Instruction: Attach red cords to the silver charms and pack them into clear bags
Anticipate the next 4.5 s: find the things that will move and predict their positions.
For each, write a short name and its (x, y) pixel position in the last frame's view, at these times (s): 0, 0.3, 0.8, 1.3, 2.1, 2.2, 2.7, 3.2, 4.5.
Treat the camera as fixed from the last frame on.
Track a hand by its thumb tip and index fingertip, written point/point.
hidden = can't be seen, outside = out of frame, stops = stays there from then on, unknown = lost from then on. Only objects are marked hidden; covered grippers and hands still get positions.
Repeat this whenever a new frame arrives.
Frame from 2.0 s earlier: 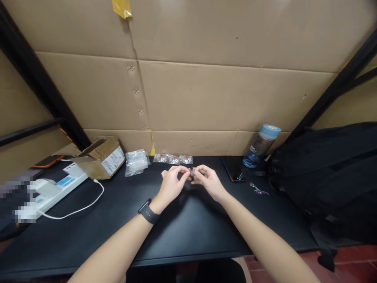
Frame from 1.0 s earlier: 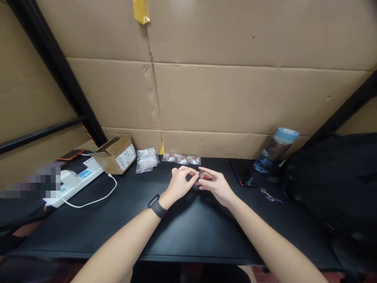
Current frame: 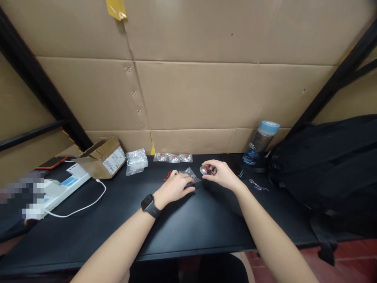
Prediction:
pair of silver charms with red cords: (206, 170) (208, 181) (195, 186) (194, 186) hidden hidden hidden hidden hidden
small clear plastic bag: (190, 175) (192, 177) (191, 177) (192, 181) (190, 175) (191, 172) (191, 178) (189, 175) (200, 157)
left hand: (194, 188)/(195, 186) (194, 196)/(198, 191) (191, 200)/(199, 194) (188, 198)/(199, 196) (184, 177)/(181, 178) (184, 176)/(181, 177) (186, 179)/(188, 177) (185, 178)/(187, 176) (167, 178)/(172, 175)
right hand: (203, 177)/(202, 167) (204, 191)/(204, 183) (199, 191)/(197, 187) (197, 178)/(196, 174) (196, 176)/(197, 177) (197, 174)/(198, 175) (198, 183)/(191, 176) (194, 176)/(191, 176) (213, 182)/(207, 169)

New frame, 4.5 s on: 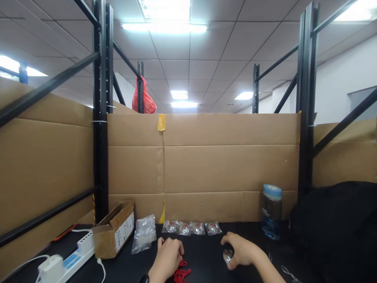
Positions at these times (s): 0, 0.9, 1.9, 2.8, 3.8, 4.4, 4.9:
round silver charm: (227, 255) (221, 237) (203, 238) (202, 242) (202, 242) (207, 252) (211, 254)
red cord: hidden (191, 246) (198, 244) (198, 247) hidden hidden (212, 250)
left hand: (177, 259)/(182, 256) (188, 246)/(190, 249) (199, 245)/(200, 246) (198, 244)/(200, 248) (199, 245)/(200, 253) (203, 254)/(205, 250) (186, 258)/(187, 260)
right hand: (233, 269)/(223, 246) (224, 251)/(216, 234) (203, 257)/(202, 234) (202, 260)/(202, 237) (206, 247)/(200, 246) (208, 254)/(206, 256) (218, 254)/(215, 248)

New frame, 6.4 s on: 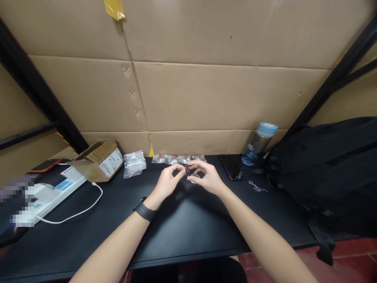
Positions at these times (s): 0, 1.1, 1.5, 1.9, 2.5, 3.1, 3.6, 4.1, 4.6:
round silver charm: (195, 179) (195, 179) (195, 179) (195, 179) (196, 180) (195, 179) (188, 170) (188, 169) (193, 167)
round silver charm: (187, 171) (186, 172) (187, 174) (187, 180) (184, 183) (187, 181) (186, 170) (188, 169) (191, 167)
red cord: (184, 170) (184, 171) (186, 174) (187, 177) (188, 181) (185, 177) (182, 171) (183, 168) (188, 165)
left hand: (185, 170)/(186, 173) (184, 172)/(184, 174) (185, 171)/(187, 172) (188, 182)/(192, 180) (188, 185)/(189, 186) (184, 179)/(185, 181) (184, 172)/(184, 172) (156, 165)/(155, 161) (138, 158)/(137, 158)
right hand: (189, 179)/(188, 164) (189, 175)/(187, 173) (192, 178)/(189, 178) (191, 181)/(191, 182) (194, 182)/(192, 182) (198, 178)/(196, 179) (190, 170)/(191, 171) (190, 170)/(188, 165) (193, 169)/(192, 161)

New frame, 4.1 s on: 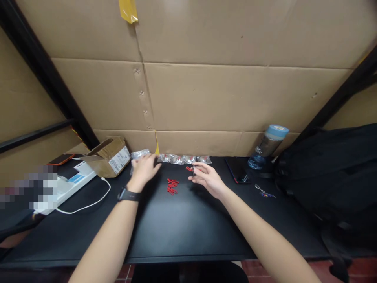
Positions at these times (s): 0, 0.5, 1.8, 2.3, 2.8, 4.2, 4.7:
round silver charm: (194, 170) (198, 168) (205, 182) (195, 183) hidden hidden hidden
round silver charm: (193, 170) (197, 168) (203, 183) (194, 184) hidden hidden hidden
red cord: (188, 168) (193, 166) (203, 182) hidden hidden hidden hidden
small clear plastic bag: hidden (143, 155) (192, 177) (190, 176) (195, 177) (194, 176) (210, 159)
left hand: (161, 164)/(161, 160) (144, 156)/(144, 157) (192, 202)/(202, 193) (191, 203)/(201, 195) (189, 192)/(196, 194) (188, 178)/(187, 180) (175, 176)/(175, 178)
right hand: (195, 171)/(193, 166) (198, 170)/(197, 162) (203, 191)/(203, 184) (199, 185)/(199, 181) (195, 177)/(195, 175) (197, 177)/(194, 174) (209, 160)/(208, 155)

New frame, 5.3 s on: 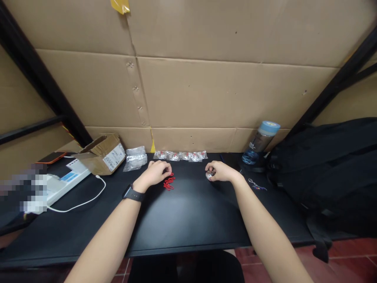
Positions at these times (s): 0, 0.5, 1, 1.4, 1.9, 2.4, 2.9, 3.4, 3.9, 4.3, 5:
round silver charm: (210, 173) (205, 167) (188, 168) (187, 168) (186, 168) (186, 169) (193, 179) stops
red cord: (172, 175) (179, 171) (185, 168) (185, 169) (188, 171) (192, 173) (195, 175) (195, 175) (195, 175) hidden hidden
round silver charm: hidden hidden hidden hidden hidden hidden hidden (211, 175) (199, 165) (187, 168) (186, 169)
left hand: (171, 173)/(170, 175) (179, 170)/(178, 172) (187, 170)/(187, 170) (185, 170)/(187, 172) (183, 171)/(186, 172) (186, 170)/(186, 171) (168, 175)/(170, 175) (176, 170)/(177, 170) (184, 169)/(184, 170) (188, 168)/(188, 170) (187, 168)/(186, 172)
right hand: (211, 180)/(206, 173) (205, 174)/(201, 165) (188, 176)/(187, 166) (188, 176)/(188, 166) (186, 177)/(187, 165) (190, 171)/(189, 172) (199, 177)/(197, 174) (212, 183)/(206, 173) (198, 173)/(194, 163) (187, 177)/(187, 164) (190, 175)/(189, 170)

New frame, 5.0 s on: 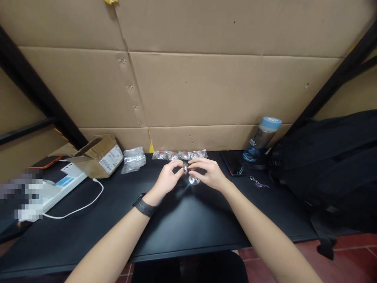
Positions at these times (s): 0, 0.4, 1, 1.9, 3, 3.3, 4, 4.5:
round silver charm: (193, 180) (193, 180) (194, 180) (189, 169) (195, 162) (201, 157) (203, 168) (206, 168)
round silver charm: (186, 169) (187, 174) (187, 174) (187, 169) (193, 162) (199, 157) (200, 169) (203, 168)
red cord: (184, 167) hidden hidden (184, 168) (189, 162) (195, 156) (204, 167) (207, 167)
small clear plastic bag: hidden hidden hidden hidden (131, 155) (178, 162) (187, 170) (192, 181)
left hand: (186, 169)/(186, 172) (185, 167)/(186, 165) (185, 173)/(186, 175) (185, 168)/(186, 168) (132, 156)/(132, 157) (178, 166)/(180, 166) (185, 183)/(191, 178) (191, 185)/(194, 182)
right hand: (190, 175)/(189, 171) (192, 173)/(190, 175) (196, 179)/(192, 174) (188, 169)/(191, 169) (195, 163)/(193, 155) (200, 160)/(199, 151) (202, 175)/(199, 169) (206, 174)/(201, 169)

